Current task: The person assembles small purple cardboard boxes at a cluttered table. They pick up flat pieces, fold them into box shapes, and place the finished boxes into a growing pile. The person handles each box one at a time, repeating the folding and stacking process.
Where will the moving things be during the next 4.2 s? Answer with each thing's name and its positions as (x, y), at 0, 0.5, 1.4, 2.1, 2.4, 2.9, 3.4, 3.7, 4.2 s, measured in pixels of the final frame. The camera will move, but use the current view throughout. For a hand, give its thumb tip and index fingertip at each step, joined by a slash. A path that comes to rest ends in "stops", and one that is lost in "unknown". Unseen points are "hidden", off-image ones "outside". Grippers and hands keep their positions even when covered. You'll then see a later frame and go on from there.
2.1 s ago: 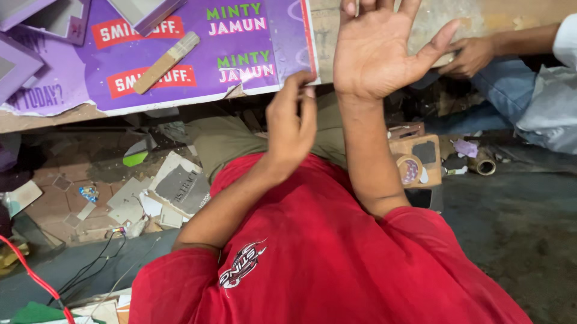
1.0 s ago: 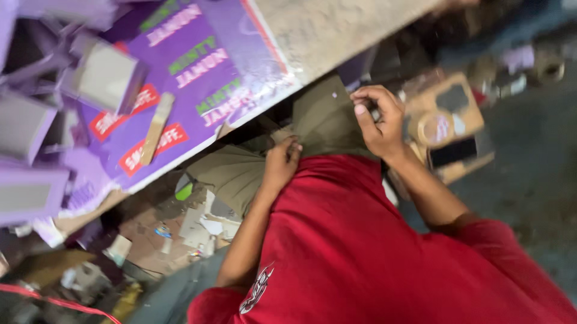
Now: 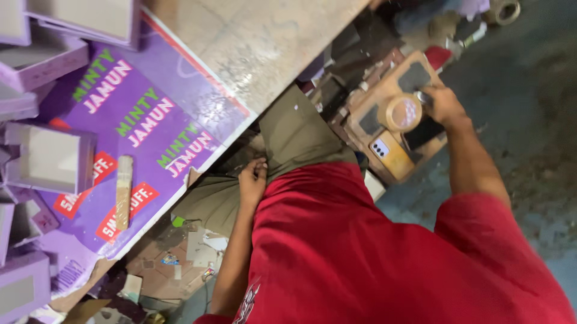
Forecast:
white earbud case: (422, 97) (290, 173) (268, 173) (287, 183) (299, 151) (421, 72) (418, 109) (413, 111) (409, 111)
left hand: (263, 164)/(263, 158) (292, 172)/(288, 156) (269, 175)/(257, 158) (283, 183)/(279, 173) (249, 178)/(246, 173) (185, 266)/(178, 255) (199, 236)/(183, 226) (202, 234)/(181, 226) (206, 242)/(173, 238)
right hand: (424, 104)/(422, 84) (301, 180)/(290, 161) (283, 153)/(273, 147) (292, 167)/(284, 164) (310, 139)/(300, 131) (420, 57)/(427, 43) (411, 88)/(416, 76) (409, 91)/(416, 82) (409, 91)/(416, 83)

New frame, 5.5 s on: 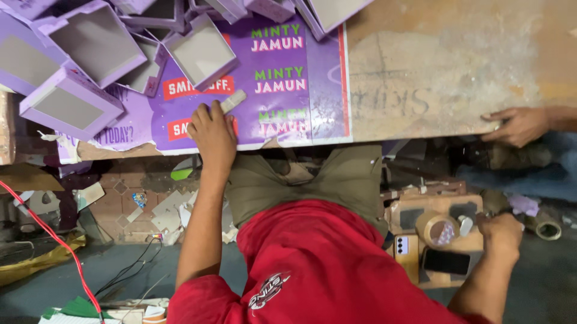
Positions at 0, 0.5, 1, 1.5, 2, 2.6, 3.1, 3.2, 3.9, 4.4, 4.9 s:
flat wooden folding stick: (225, 105) (234, 109) (245, 103) (280, 77) (256, 68) (273, 82) (275, 75) (276, 78) (247, 62) (265, 80) (217, 88)
notched purple cardboard box: (338, 11) outside (341, 38) (313, 77) (285, 50) (268, 48) (270, 44) (269, 44) (262, 46) (261, 46) (262, 66)
left hand: (232, 117)/(215, 100) (231, 117)/(227, 108) (243, 113)/(237, 105) (287, 89)/(277, 80) (251, 81)/(247, 69) (267, 101)/(271, 85) (265, 91)/(270, 69) (266, 92)/(272, 69) (251, 83)/(252, 68) (261, 92)/(263, 74) (216, 106)/(208, 82)
right hand: (476, 206)/(493, 208) outside (326, 68)/(330, 69) (326, 77)/(350, 54) (303, 68)/(303, 50) (282, 73)/(287, 58) (280, 71)/(286, 55) (281, 72)/(287, 55) (278, 74)/(284, 54) (271, 77)/(282, 52) (275, 71)/(300, 26)

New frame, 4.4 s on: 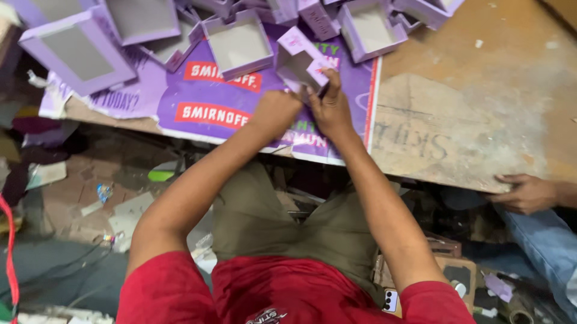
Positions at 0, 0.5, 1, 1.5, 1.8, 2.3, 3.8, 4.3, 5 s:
flat wooden folding stick: (298, 93) (259, 82) (288, 99) (263, 83) (264, 76) (317, 86) (294, 79) (245, 81) (267, 107)
notched purple cardboard box: (303, 62) (300, 81) (297, 78) (296, 78) (293, 76) (308, 82) (294, 91) (295, 86) (308, 73)
left hand: (292, 101)/(298, 87) (254, 96)/(255, 71) (284, 111)/(291, 87) (265, 97)/(269, 72) (262, 91)/(260, 64) (310, 102)/(316, 77) (283, 85)/(294, 62) (251, 79)/(243, 60) (267, 117)/(265, 97)
right hand: (307, 89)/(325, 68) (314, 82)/(345, 51) (296, 119)/(330, 63) (292, 114)/(323, 70) (301, 103)/(320, 82) (328, 94)/(312, 100) (317, 104)/(302, 107) (283, 136)/(299, 95) (310, 113)/(318, 84)

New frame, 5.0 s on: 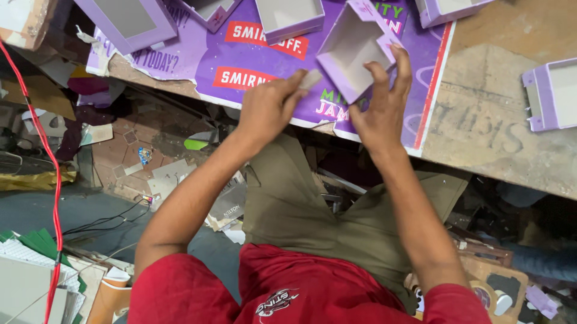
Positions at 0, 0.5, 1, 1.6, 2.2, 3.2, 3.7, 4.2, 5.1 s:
flat wooden folding stick: (307, 83) (321, 44) (323, 43) (331, 71) (321, 78) (278, 54) (284, 58) (330, 49) (279, 59)
notched purple cardboard box: (358, 50) (352, 40) (351, 39) (347, 33) (353, 62) (339, 59) (328, 70) (331, 80) (341, 74)
left hand: (305, 94)/(306, 71) (313, 57)/(320, 39) (318, 62)/(319, 54) (322, 79)/(324, 69) (312, 81)/(322, 64) (276, 68)/(279, 45) (289, 60)/(284, 39) (331, 67)/(332, 43) (278, 61)/(276, 40)
right hand: (351, 98)/(369, 64) (351, 102)/(353, 80) (345, 98)/(351, 81) (348, 91)/(351, 76) (354, 91)/(377, 63) (329, 104)/(367, 64) (337, 93)/(356, 80) (352, 81)/(340, 86) (315, 117)/(343, 76)

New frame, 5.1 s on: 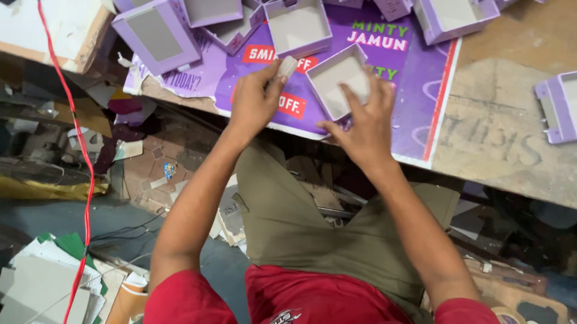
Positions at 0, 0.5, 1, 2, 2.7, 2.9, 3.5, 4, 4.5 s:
flat wooden folding stick: (283, 72) (278, 89) (328, 108) (260, 92) (263, 87) (274, 74) (272, 74) (349, 83) (344, 60)
notched purple cardboard box: (343, 83) (340, 72) (326, 65) hidden hidden hidden hidden hidden hidden
notched purple cardboard box: (560, 107) (560, 107) (560, 107) (560, 107) (560, 107) (560, 107) (568, 99) (404, 35) (379, 20)
left hand: (282, 73)/(280, 55) (293, 89)/(302, 68) (320, 111)/(325, 106) (270, 91)/(266, 71) (265, 92)/(265, 79) (273, 82)/(268, 71) (275, 77)/(269, 77) (330, 98)/(337, 81) (334, 74)/(338, 59)
right hand: (320, 124)/(345, 85) (334, 120)/(351, 83) (333, 113)/(333, 86) outside outside unknown

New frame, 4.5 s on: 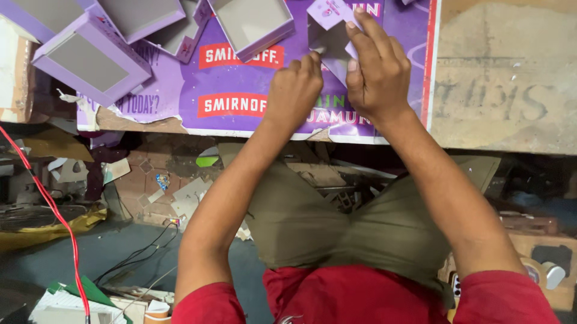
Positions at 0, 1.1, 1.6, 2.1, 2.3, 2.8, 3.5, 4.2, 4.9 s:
flat wooden folding stick: (316, 56) (309, 60) (338, 84) (322, 62) (297, 56) (275, 80) (272, 54) (354, 84) (267, 36)
notched purple cardboard box: (338, 38) (341, 64) (344, 60) (359, 66) (351, 63) (338, 66) (333, 65) (324, 93) (334, 103)
left hand: (308, 73)/(309, 56) (309, 78)/(310, 65) (336, 95)/(337, 86) (307, 80)/(309, 71) (289, 72)/(291, 54) (291, 75)/(293, 43) (267, 77)/(268, 46) (343, 97)/(346, 65) (268, 43)/(266, 10)
right hand: (354, 56)/(353, 24) (353, 64)/(360, 48) (355, 63)/(362, 46) (396, 22)/(391, 22) (387, 25)/(384, 29) (327, 102)/(366, 34) (328, 97)/(364, 42) (356, 89)/(334, 95) (353, 102)/(335, 89)

